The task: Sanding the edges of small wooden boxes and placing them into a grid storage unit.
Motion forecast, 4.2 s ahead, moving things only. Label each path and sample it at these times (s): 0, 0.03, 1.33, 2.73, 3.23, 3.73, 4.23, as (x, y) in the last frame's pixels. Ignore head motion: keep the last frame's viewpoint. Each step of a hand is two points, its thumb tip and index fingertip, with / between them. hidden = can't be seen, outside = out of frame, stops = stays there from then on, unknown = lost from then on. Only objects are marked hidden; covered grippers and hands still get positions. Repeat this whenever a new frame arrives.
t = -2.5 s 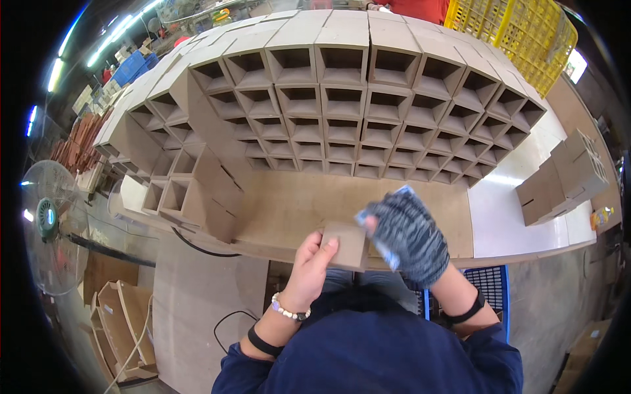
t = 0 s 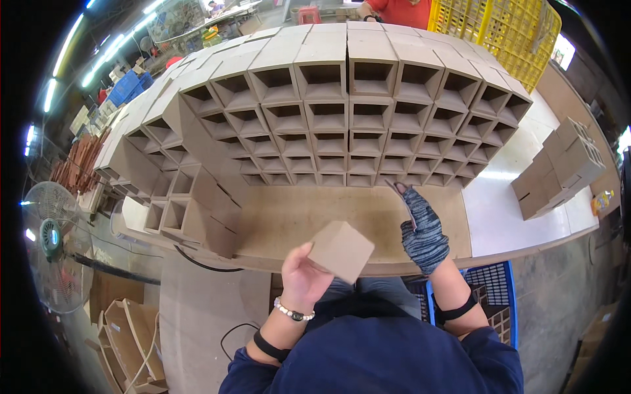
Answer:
small wooden box: (341, 251) (341, 247) (335, 252) (327, 248) (332, 250) (330, 247) (341, 243)
sandpaper sheet: (402, 202) (404, 200) (371, 237) (366, 243) (359, 241) (389, 217) (405, 217)
left hand: (299, 242)/(326, 230) (301, 244)/(326, 231) (333, 281)/(336, 268) (327, 276)/(329, 261) (335, 276)/(338, 260) (289, 231)/(324, 222) (322, 247)/(334, 232)
right hand: (407, 223)/(400, 186) (408, 223)/(402, 185) (370, 256)/(352, 235) (364, 264)/(350, 240) (365, 249)/(347, 227) (393, 239)/(387, 201) (399, 233)/(395, 199)

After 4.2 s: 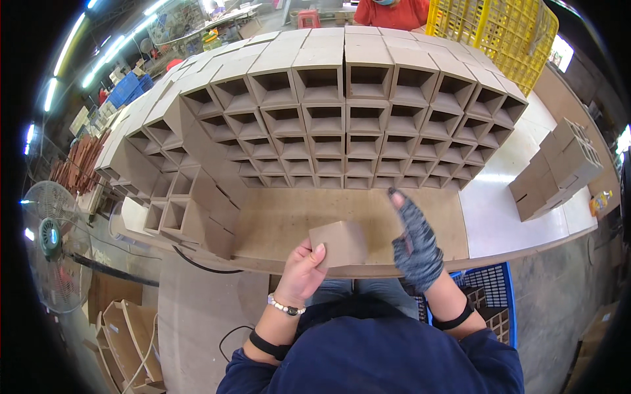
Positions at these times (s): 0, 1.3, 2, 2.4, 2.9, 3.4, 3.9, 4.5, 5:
sandpaper sheet: (400, 219) (389, 221) (363, 239) (370, 234) (375, 232) (364, 239) (403, 213) (399, 219) (394, 216)
left hand: (319, 248)/(331, 233) (333, 263)/(336, 246) (350, 263)/(346, 257) (350, 269)/(346, 244) (351, 266)/(343, 266) (347, 263)/(348, 253) (343, 255)/(342, 248) (347, 260)/(344, 250) (341, 269)/(346, 262)
right hand: (395, 235)/(391, 201) (393, 226)/(382, 200) (352, 248)/(342, 221) (351, 251)/(342, 223) (366, 242)/(355, 215) (362, 247)/(348, 225) (409, 225)/(398, 197) (398, 229)/(393, 197) (397, 220)/(393, 193)

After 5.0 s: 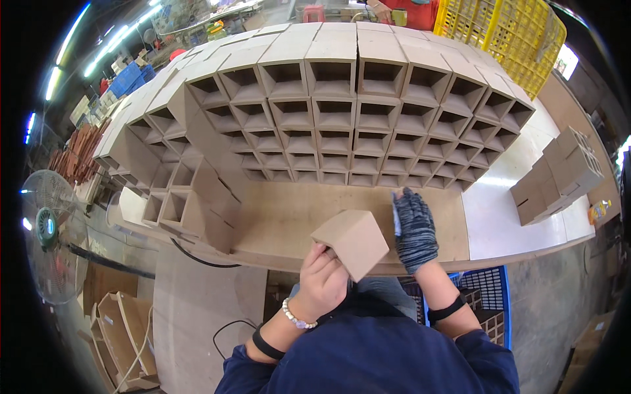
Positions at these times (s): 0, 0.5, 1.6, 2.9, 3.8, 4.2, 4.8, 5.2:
small wooden box: (351, 243) (359, 237) (369, 226) hidden (510, 193) stops
small wooden box: (181, 212) (181, 212) (181, 212) (181, 212) (265, 210) (341, 235) (348, 242) (349, 244)
sandpaper sheet: (397, 215) (425, 214) (362, 248) (504, 195) (463, 221) (364, 249) (374, 238) (373, 243)
left hand: (344, 266)/(350, 259) (352, 263)/(358, 255) (304, 234)/(309, 227) (188, 234)/(181, 223) (270, 224)/(258, 232) (355, 261)/(351, 249) (360, 272)/(356, 259) (359, 272)/(357, 266)
right hand: (400, 219)/(398, 192) (421, 226)/(414, 196) (365, 250)/(354, 239) (511, 194)/(510, 188) (462, 230)/(472, 203) (361, 252)/(350, 228) (366, 239)/(363, 225) (369, 244)/(366, 225)

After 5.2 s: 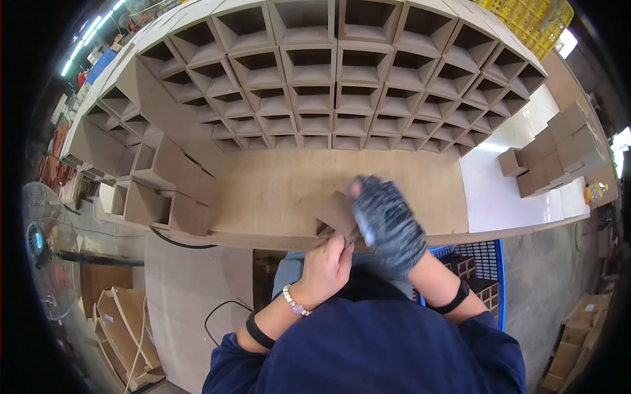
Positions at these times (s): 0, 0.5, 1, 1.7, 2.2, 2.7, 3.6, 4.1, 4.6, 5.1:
sandpaper sheet: (365, 217) (358, 215) (382, 187) (375, 194) (370, 229) (396, 198) (373, 219) (361, 227) (387, 192) (352, 218)
left hand: (350, 249)/(346, 243) (346, 243)/(341, 237) (336, 234)/(338, 226) (346, 241)/(340, 226) (349, 247)/(348, 234) (345, 245)/(343, 236) (346, 248)/(344, 240) (346, 248)/(345, 238) (343, 246)/(337, 232) (346, 251)/(344, 246)
right hand: (359, 218)/(355, 195) (353, 216)/(349, 196) (382, 193)/(376, 169) (365, 196)/(360, 176) (350, 237)/(342, 209) (374, 202)/(372, 181) (360, 227)/(356, 204) (355, 232)/(347, 210) (387, 198)/(382, 171) (350, 226)/(342, 193)

